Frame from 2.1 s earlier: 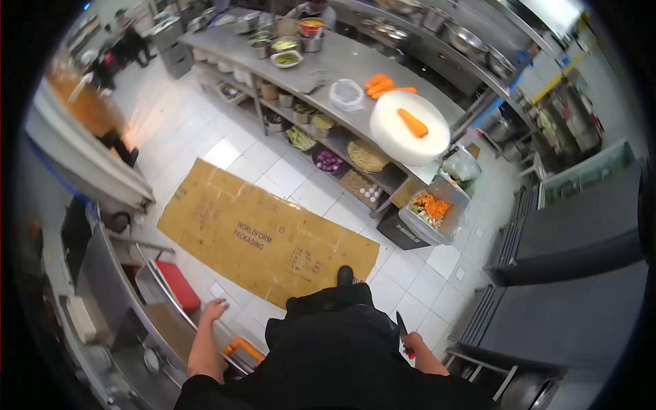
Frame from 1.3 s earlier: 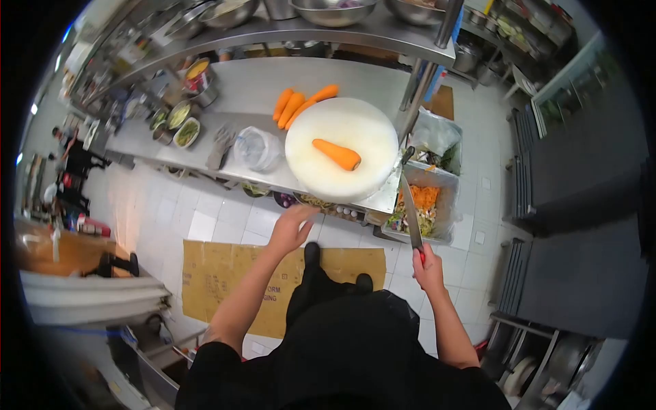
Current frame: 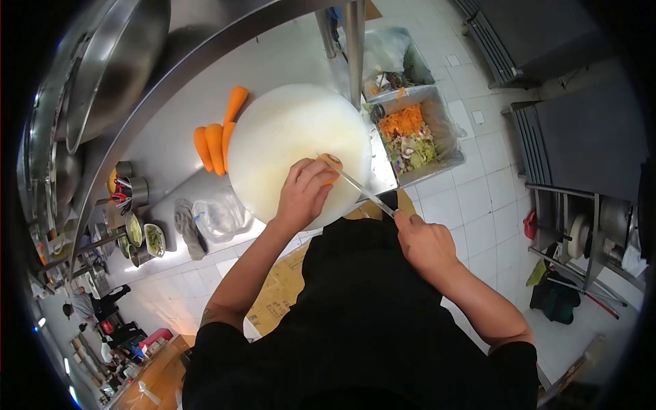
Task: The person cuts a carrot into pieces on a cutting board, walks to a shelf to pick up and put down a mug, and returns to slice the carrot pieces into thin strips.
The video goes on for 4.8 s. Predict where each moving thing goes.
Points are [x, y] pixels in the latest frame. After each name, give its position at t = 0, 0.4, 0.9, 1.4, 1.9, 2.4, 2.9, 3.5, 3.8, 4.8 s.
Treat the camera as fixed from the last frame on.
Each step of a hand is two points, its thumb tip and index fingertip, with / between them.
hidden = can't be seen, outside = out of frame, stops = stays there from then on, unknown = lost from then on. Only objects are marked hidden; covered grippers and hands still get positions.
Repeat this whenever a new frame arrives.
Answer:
red-handled kitchen knife: [375, 199] [372, 197] [348, 171] [403, 178] [329, 132] [315, 171] stops
large peeled carrot: [324, 168] [324, 168] [325, 170] [287, 163] [281, 172] stops
colorful striped mug: hidden hidden hidden hidden hidden [60, 308] [78, 323] [95, 336] [103, 341] [100, 369]
left hand: [326, 187]/[333, 176] [326, 186]/[332, 175] [325, 189]/[329, 177] [293, 181]/[283, 160] [273, 336]/[260, 331] [267, 371]/[259, 371] [335, 357]/[342, 354] [296, 352]/[304, 349] [275, 360]/[281, 359] [248, 345]/[254, 345]
right hand: [405, 229]/[405, 224] [406, 228]/[404, 223] [381, 197]/[379, 190] [408, 205]/[409, 196] [344, 163]/[344, 138] [89, 296]/[89, 288] [58, 206]/[62, 195] [77, 300]/[79, 292] [95, 317]/[98, 316] [99, 363]/[97, 359]

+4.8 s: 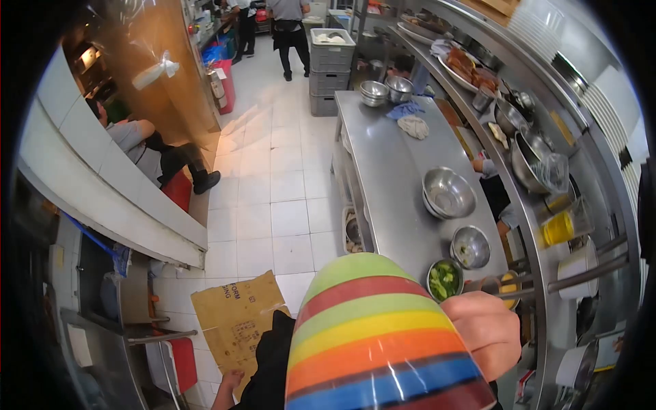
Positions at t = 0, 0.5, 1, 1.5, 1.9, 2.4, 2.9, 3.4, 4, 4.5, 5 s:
colorful striped mug: [381, 343] [434, 266] [417, 268] [190, 335] [97, 347] [92, 395] hidden hidden [577, 367] [578, 324] [577, 323]
left hand: [245, 372]/[242, 373] [258, 352]/[257, 354] [254, 350]/[252, 351] [230, 349]/[231, 349] [209, 346]/[208, 347] [209, 334]/[207, 335] [221, 319]/[218, 318] [249, 335]/[245, 332] [248, 367]/[243, 365] [243, 379]/[239, 377] [209, 388]/[208, 389]
right hand: [427, 377]/[443, 358] [474, 322]/[475, 311] [466, 342]/[465, 315] outside/[292, 397] outside/[147, 409] unknown

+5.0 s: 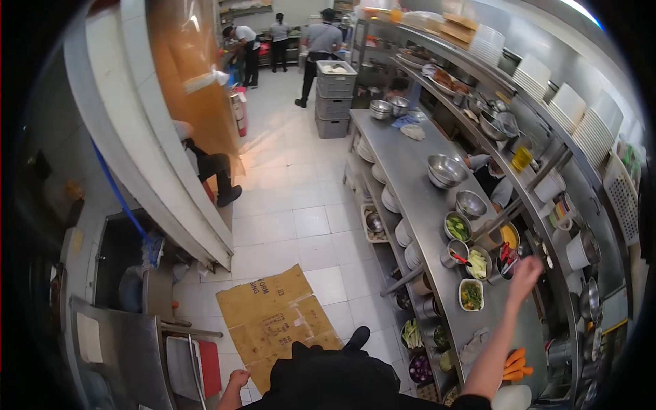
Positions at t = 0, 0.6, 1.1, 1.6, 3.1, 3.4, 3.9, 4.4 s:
left hand: [251, 371]/[248, 375] [255, 365]/[252, 365] [293, 358]/[288, 354] [333, 408]/[326, 401] outside outside outside outside
right hand: [528, 260]/[529, 259] [405, 399]/[405, 400] outside outside outside outside outside outside

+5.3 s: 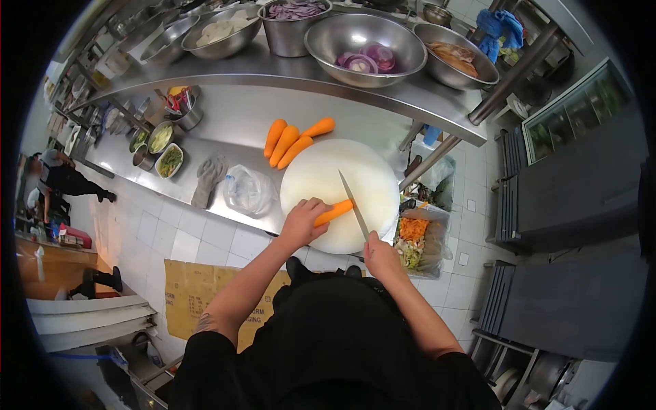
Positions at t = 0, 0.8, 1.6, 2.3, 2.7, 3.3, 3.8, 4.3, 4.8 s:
red-handled kitchen knife: [358, 213] [360, 241] [357, 180] [363, 189] stops
large peeled carrot: [329, 213] [316, 191] [316, 203] stops
left hand: [326, 226]/[330, 208] [313, 201]/[313, 185] [210, 336]/[203, 331] [192, 325]/[193, 325] [184, 331]/[188, 333] [189, 351]/[193, 353] [179, 340]/[182, 340] [230, 351]/[232, 351] [192, 322]/[188, 318]
right hand: [366, 244]/[373, 245] [372, 268]/[379, 266] [345, 205]/[351, 195] [152, 236]/[152, 237] [127, 238]/[130, 232] [152, 264]/[159, 261] [170, 282]/[179, 278] [216, 257]/[225, 254] [300, 305]/[308, 305]

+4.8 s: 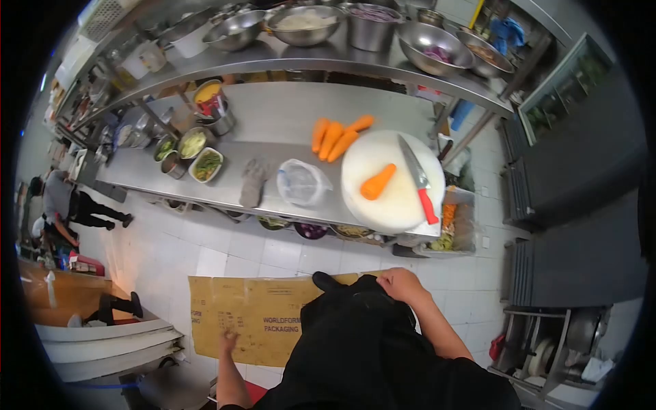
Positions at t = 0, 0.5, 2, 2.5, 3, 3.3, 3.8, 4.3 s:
red-handled kitchen knife: [418, 178] [417, 174] [433, 190] [438, 190] [439, 190] [437, 192] [438, 193] [446, 196]
large peeled carrot: [377, 181] [377, 181] [398, 189] [404, 188] [407, 188] [404, 186] stops
left hand: [240, 332]/[233, 330] [362, 242]/[369, 226] [404, 209]/[391, 174] [414, 204]/[412, 177] [407, 204]/[403, 178] [412, 206]/[414, 191] [414, 202]/[420, 194] [413, 201]/[420, 195]
right hand: [377, 281]/[383, 281] [417, 213]/[419, 200] [447, 213]/[448, 207] [449, 213]/[451, 209] [452, 213]/[456, 210] [450, 215]/[453, 212] [454, 219]/[456, 215] [462, 224]/[466, 221]

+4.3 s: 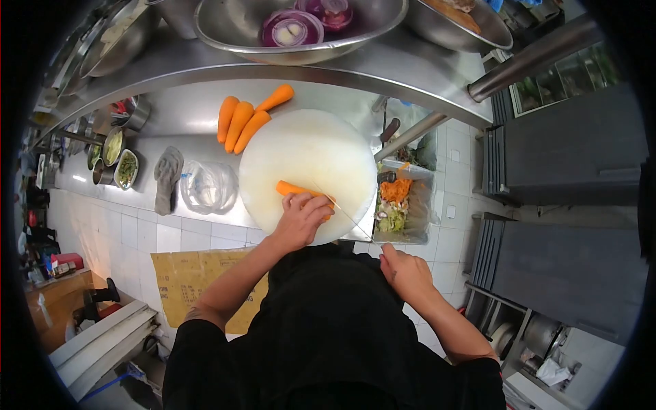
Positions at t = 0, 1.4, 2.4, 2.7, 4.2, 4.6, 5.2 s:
red-handled kitchen knife: [359, 227] [359, 228] [331, 204] [346, 218] [330, 207] [339, 212] [329, 207]
right hand: [382, 259]/[388, 255] [383, 261]/[390, 256] [351, 231]/[357, 227] [370, 251]/[377, 247] [348, 235]/[353, 231] [361, 245]/[369, 242] [346, 236]/[352, 230]

